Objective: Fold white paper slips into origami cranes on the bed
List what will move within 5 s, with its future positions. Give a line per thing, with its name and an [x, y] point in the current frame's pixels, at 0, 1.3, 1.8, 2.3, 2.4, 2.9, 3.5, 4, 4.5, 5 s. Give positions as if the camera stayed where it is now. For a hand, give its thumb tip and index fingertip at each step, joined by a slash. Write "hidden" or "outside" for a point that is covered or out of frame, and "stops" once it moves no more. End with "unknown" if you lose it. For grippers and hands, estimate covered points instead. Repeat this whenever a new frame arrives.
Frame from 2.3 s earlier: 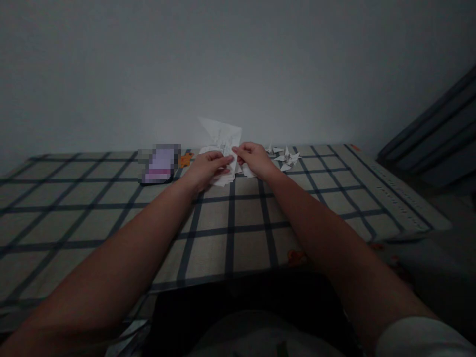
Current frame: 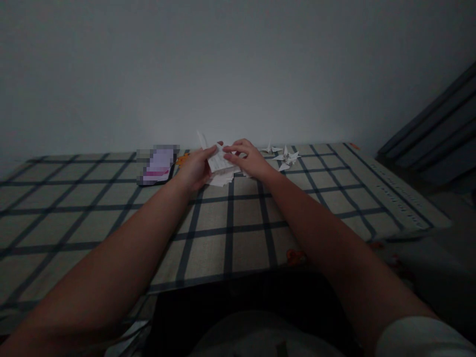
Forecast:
white printed paper slip: [216, 159] [209, 154] [209, 152] [214, 160] stops
left hand: [217, 145]/[224, 145] [213, 142]/[208, 143] [217, 144]/[214, 145] [221, 149]/[216, 148] [218, 147]/[214, 147] [214, 143]/[205, 137] [219, 150]/[209, 134] [215, 147]/[202, 130] [201, 139]/[189, 127] [188, 135]/[177, 126]
right hand: [223, 157]/[222, 152] [231, 155]/[233, 158] [224, 151]/[228, 155] [222, 156]/[230, 162] stops

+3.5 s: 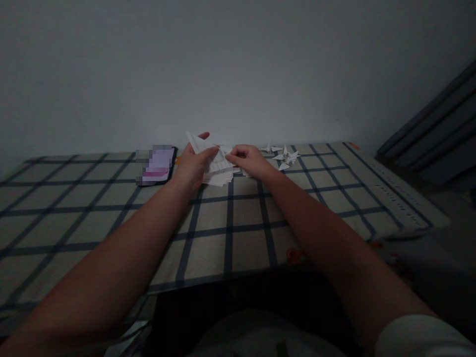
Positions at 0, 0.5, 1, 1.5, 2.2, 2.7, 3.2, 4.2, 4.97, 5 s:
white printed paper slip: [213, 158] [213, 159] [215, 159] [216, 158] [219, 149] [222, 148] [219, 142] [221, 147] stops
left hand: [219, 150]/[209, 134] [215, 147]/[202, 130] [200, 139]/[188, 126] [187, 135]/[176, 126] [212, 148]/[216, 148] [211, 136]/[218, 144] [225, 156]/[221, 155] [220, 156]/[219, 151] [218, 159]/[218, 149] [218, 159]/[218, 148]
right hand: [224, 157]/[232, 162] [224, 157]/[232, 162] [225, 157]/[231, 162] [226, 156]/[233, 161] [226, 160]/[224, 142] [229, 152]/[226, 153] [224, 160]/[225, 147] [237, 149]/[236, 152] [240, 149]/[241, 135] [239, 149]/[240, 135]

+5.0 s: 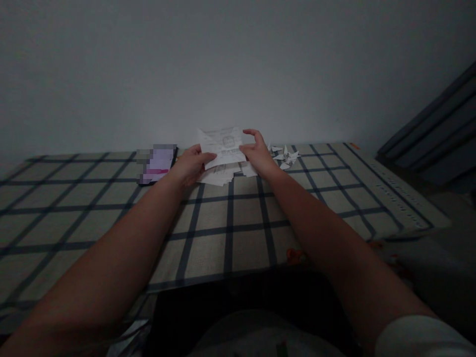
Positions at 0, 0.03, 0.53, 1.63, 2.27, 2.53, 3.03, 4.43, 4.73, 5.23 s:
white printed paper slip: [222, 146] [222, 145] [215, 145] [223, 147] [225, 152] [225, 152] [225, 152] [224, 170] [224, 172] [221, 160]
left hand: [218, 158]/[218, 149] [217, 158]/[218, 148] [205, 151]/[209, 145] [221, 150]/[218, 147] [221, 151]/[217, 150] [221, 150]/[217, 151] [221, 151]/[219, 152] [222, 158]/[224, 162] [229, 169]/[226, 173] [224, 155]/[221, 159]
right hand: [240, 148]/[241, 135] [239, 149]/[240, 135] [232, 155]/[227, 150] [230, 144]/[232, 143] [234, 142]/[237, 147] [235, 140]/[236, 146] [236, 141]/[236, 145] [229, 153]/[231, 159] [228, 155]/[228, 159] [227, 146]/[228, 152]

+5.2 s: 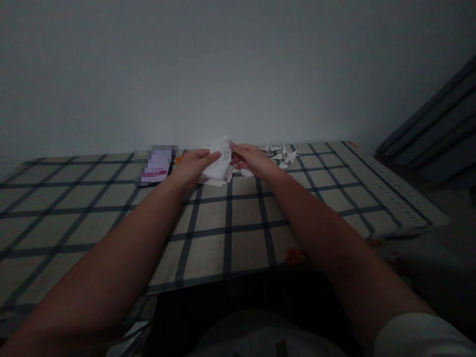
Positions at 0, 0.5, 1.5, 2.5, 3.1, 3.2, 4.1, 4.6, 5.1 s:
white printed paper slip: [220, 161] [220, 157] [224, 163] [221, 159] [225, 154] [225, 152] [221, 150] [220, 146] [217, 151]
right hand: [226, 146]/[227, 152] [225, 152]/[230, 158] [225, 151]/[235, 158] [226, 148]/[231, 156] [229, 150]/[234, 155] [230, 148]/[234, 154] [229, 151]/[230, 156] [227, 153]/[231, 158] [226, 157]/[231, 162]

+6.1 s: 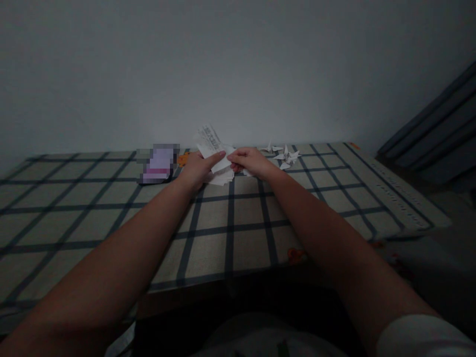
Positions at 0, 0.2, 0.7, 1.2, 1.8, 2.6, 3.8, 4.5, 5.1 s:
white printed paper slip: [213, 149] [213, 148] [211, 148] [214, 149] [213, 148] [221, 150] [225, 159] stops
left hand: [226, 154]/[223, 152] [225, 153]/[222, 151] [224, 153]/[223, 152] [227, 155]/[226, 154] [223, 152]/[221, 149] [212, 137]/[229, 149] [226, 155]/[223, 154] [222, 151]/[219, 148] [226, 154]/[220, 156]
right hand: [226, 158]/[230, 163] [226, 158]/[231, 165] [226, 159]/[233, 168] [227, 158]/[233, 167] [230, 158]/[226, 152] [228, 151]/[233, 159] stops

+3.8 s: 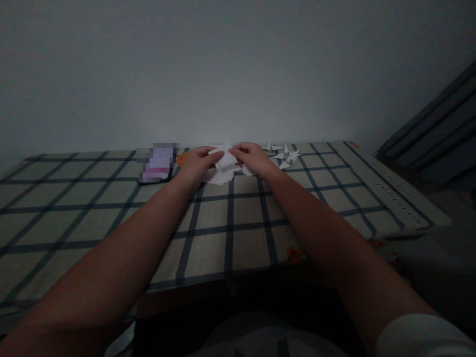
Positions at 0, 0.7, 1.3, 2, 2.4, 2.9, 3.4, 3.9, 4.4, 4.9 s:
white printed paper slip: [225, 158] [224, 159] [224, 161] [223, 163] [223, 163] [225, 166] [225, 167] [223, 163] stops

